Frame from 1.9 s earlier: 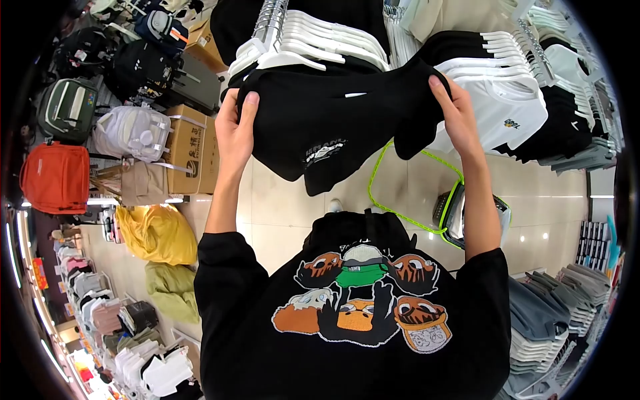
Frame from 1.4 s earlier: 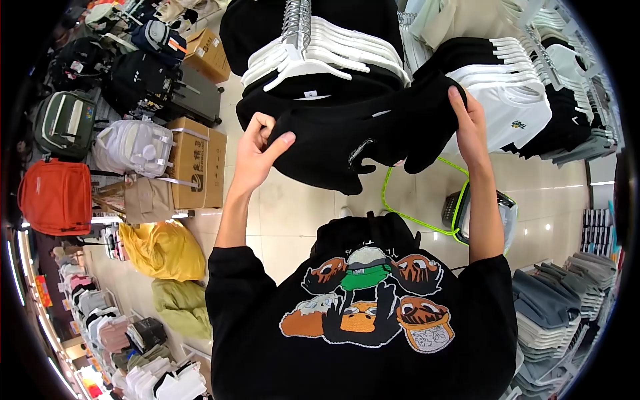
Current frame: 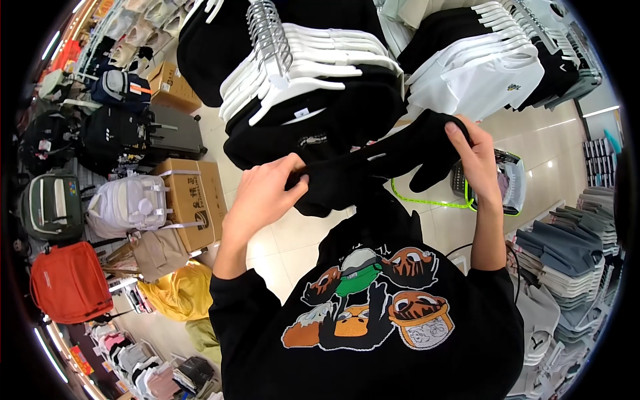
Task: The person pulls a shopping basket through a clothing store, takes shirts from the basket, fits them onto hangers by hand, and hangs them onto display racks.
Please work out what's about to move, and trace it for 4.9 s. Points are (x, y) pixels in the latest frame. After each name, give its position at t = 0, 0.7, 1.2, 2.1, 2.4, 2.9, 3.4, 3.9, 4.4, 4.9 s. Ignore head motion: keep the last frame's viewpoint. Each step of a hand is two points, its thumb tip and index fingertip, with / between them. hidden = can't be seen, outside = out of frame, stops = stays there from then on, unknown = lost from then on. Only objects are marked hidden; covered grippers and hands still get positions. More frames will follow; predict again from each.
black T-shirt with small chest print: (360, 172) (398, 68) (399, 47) (401, 62) (401, 63) (400, 62) (400, 47) (391, 88) (355, 156) (338, 170)
white plastic hanger: hidden hidden hidden hidden hidden (369, 31) (420, 42) (468, 99) (461, 159) (439, 166)
left hand: (304, 178)/(297, 172) (360, 70)/(368, 75) (365, 41)/(375, 33) (374, 42)/(365, 18) (368, 41)/(353, 24) (364, 41)/(352, 27) (373, 36)/(370, 30) (361, 83)/(361, 79) (327, 124)/(327, 128) (315, 143)/(319, 142)
right hand: (448, 125)/(442, 130) (400, 54)/(401, 45) (354, 5)/(349, 7) (367, 41)/(360, 32) (374, 25)/(367, 28) (374, 38)/(378, 39) (426, 59)/(428, 70) (470, 127)/(465, 138) (471, 188)/(465, 190) (461, 176)/(459, 171)

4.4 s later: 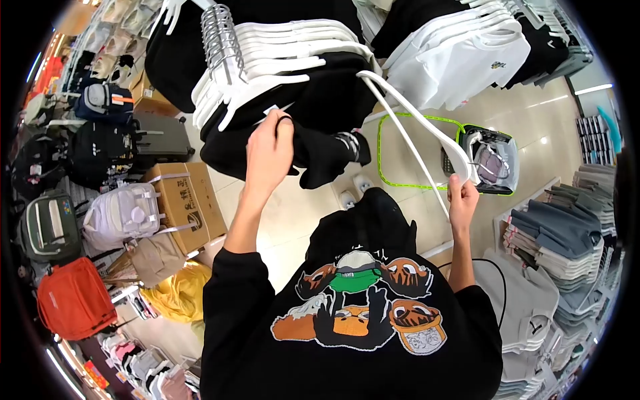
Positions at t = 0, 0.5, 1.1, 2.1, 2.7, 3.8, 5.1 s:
black T-shirt with small chest print: (320, 153) (304, 166) (316, 156) (325, 149) (304, 165) (345, 161) (332, 160)
white plastic hanger: (440, 145) (416, 156) (428, 137) (373, 137) (316, 141) (368, 136) (311, 110)
left hand: (287, 123)/(290, 127) (278, 144)/(283, 141) (290, 128)/(284, 125) (347, 141)/(339, 117) (284, 152)/(273, 142) (341, 152)/(330, 141) (272, 177)/(256, 184)
right hand: (452, 175)/(446, 177) (440, 163)/(438, 157) (454, 151)/(457, 150) (358, 148)/(359, 143) (370, 163)/(361, 151) (369, 141)/(368, 128) (378, 114)/(375, 101)

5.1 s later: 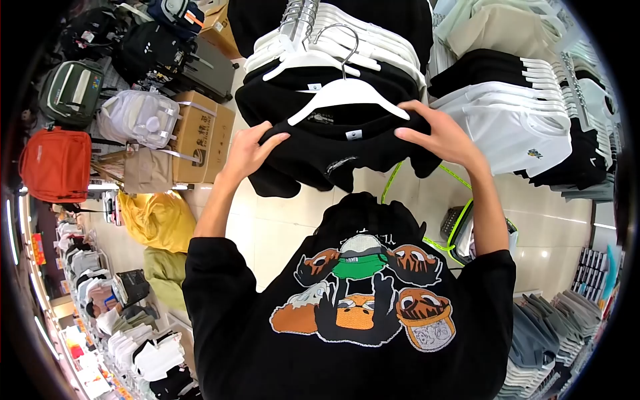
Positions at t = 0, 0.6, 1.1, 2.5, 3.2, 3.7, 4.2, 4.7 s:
black T-shirt with small chest print: (345, 155) (338, 143) (334, 124) (325, 124) stops
white plastic hanger: (347, 95) (321, 70) (317, 65) (317, 65) (317, 65) (317, 65) hidden hidden
left hand: (286, 138)/(269, 137) (266, 113)/(254, 109) (252, 118)/(244, 114) (385, 210)/(376, 209) (407, 291)/(405, 286) (476, 269)/(473, 267) (497, 262)/(496, 260) (497, 251)/(495, 251)
right hand: (402, 127)/(406, 118) (404, 109)/(412, 105) (414, 109)/(419, 108) (422, 224)/(419, 221) (420, 292)/(416, 288) (468, 281)/(464, 278) (479, 254)/(481, 253) (485, 245)/(485, 248)

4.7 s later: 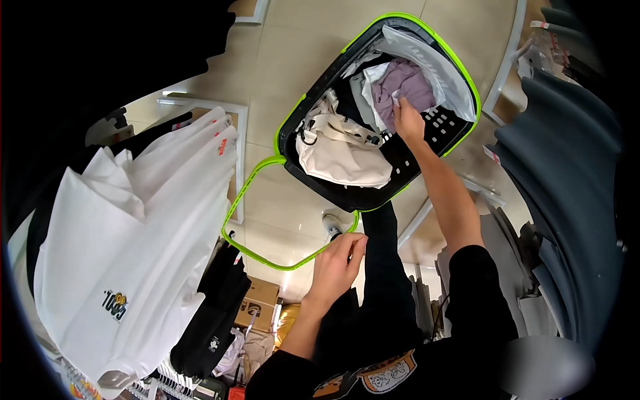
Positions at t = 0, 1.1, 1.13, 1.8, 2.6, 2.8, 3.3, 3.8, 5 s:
purple T-shirt: (402, 88) (335, 354) (333, 362) outside hidden hidden hidden hidden hidden
left hand: (362, 242)/(360, 239) (327, 364)/(344, 340) (325, 376)/(342, 352) unknown
right hand: (393, 108)/(400, 107) outside outside unknown

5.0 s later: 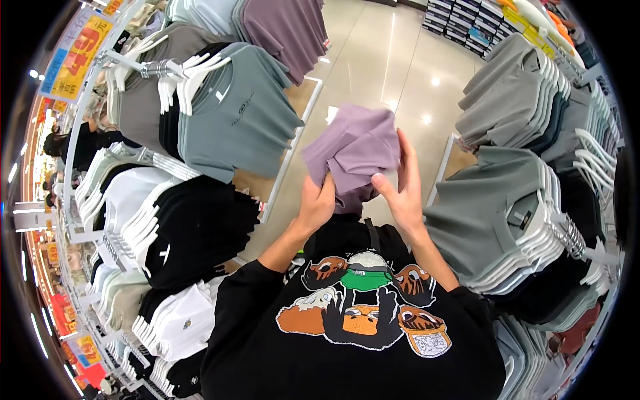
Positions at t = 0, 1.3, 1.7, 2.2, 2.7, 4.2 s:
purple T-shirt: (355, 152) outside outside outside outside outside
left hand: (327, 166)/(331, 148) outside outside outside outside outside
right hand: (371, 176)/(401, 132) outside outside outside outside outside

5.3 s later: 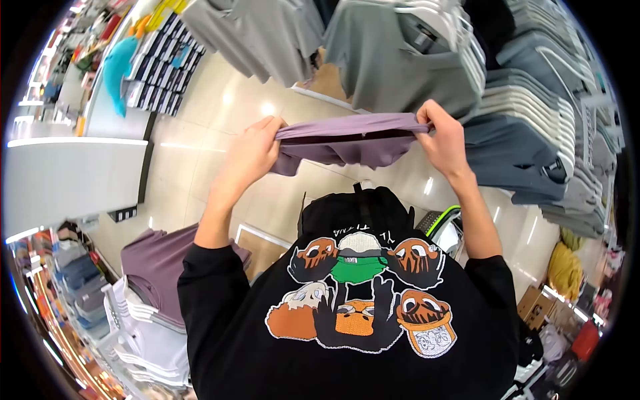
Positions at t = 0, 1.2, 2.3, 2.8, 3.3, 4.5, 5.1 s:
purple T-shirt: (348, 140) (403, 117) (324, 103) (189, 143) (160, 198) (188, 320) (199, 337)
left hand: (277, 138)/(281, 131) (301, 68)/(311, 79) (229, 78)/(241, 78) (148, 175)/(156, 168) (155, 244)/(162, 242) (208, 348)/(208, 343) (202, 342)/(207, 339)
right hand: (417, 125)/(424, 120) (481, 87)/(466, 100) (432, 84)/(428, 88) (218, 68)/(215, 83) (144, 140)/(151, 152) (160, 294)/(169, 295) (219, 326)/(215, 328)

